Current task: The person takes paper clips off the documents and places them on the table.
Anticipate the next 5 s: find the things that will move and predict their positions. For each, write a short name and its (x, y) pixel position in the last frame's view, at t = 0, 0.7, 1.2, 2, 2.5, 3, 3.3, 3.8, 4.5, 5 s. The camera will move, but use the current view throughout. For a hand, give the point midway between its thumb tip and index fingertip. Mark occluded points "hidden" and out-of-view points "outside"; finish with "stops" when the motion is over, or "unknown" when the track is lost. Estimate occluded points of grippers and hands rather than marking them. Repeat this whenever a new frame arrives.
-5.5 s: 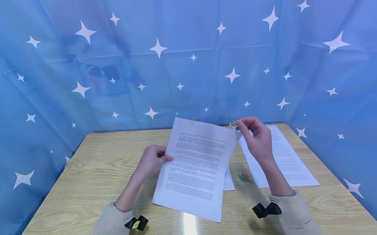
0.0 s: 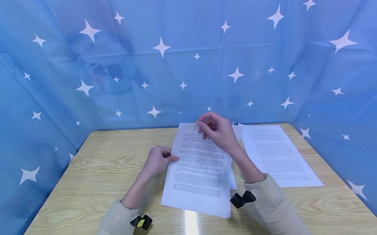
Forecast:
yellow paper clip: (196, 125) (198, 125) (207, 127) (226, 136) (237, 145) (245, 161) (247, 168) (251, 179) (254, 184) (254, 184)
right hand: (203, 123) (206, 123) (215, 125) (233, 134) (242, 146) (250, 162) (253, 169) (256, 179) (256, 174) (250, 158)

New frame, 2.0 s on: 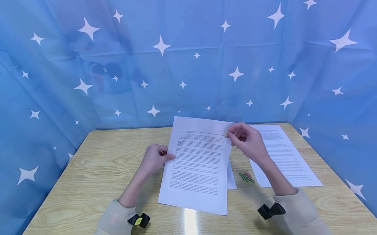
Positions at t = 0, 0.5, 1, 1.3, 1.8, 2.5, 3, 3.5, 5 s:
printed white paper document: (197, 164) (196, 163) (197, 163) (197, 163) (197, 162) (196, 162) (196, 161) (196, 161) (187, 148)
yellow paper clip: (226, 136) (237, 144) (244, 160) (247, 168) (251, 179) (253, 184) stops
left hand: (178, 156) (178, 156) (178, 156) (178, 156) (178, 156) (177, 156) (176, 156) (177, 155) (167, 145)
right hand: (233, 134) (242, 145) (250, 161) (253, 169) (256, 178) (256, 173) (250, 157) (235, 147) (222, 141)

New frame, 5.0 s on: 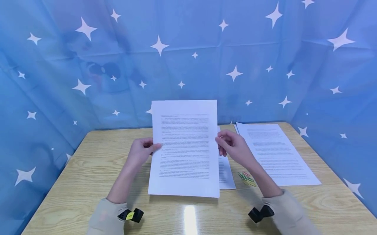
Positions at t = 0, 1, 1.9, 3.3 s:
printed white paper document: (185, 148) (156, 144) (139, 153) (132, 158)
left hand: (165, 145) (138, 141) (122, 147) (112, 153)
right hand: (220, 140) (191, 140) (173, 149) (163, 155)

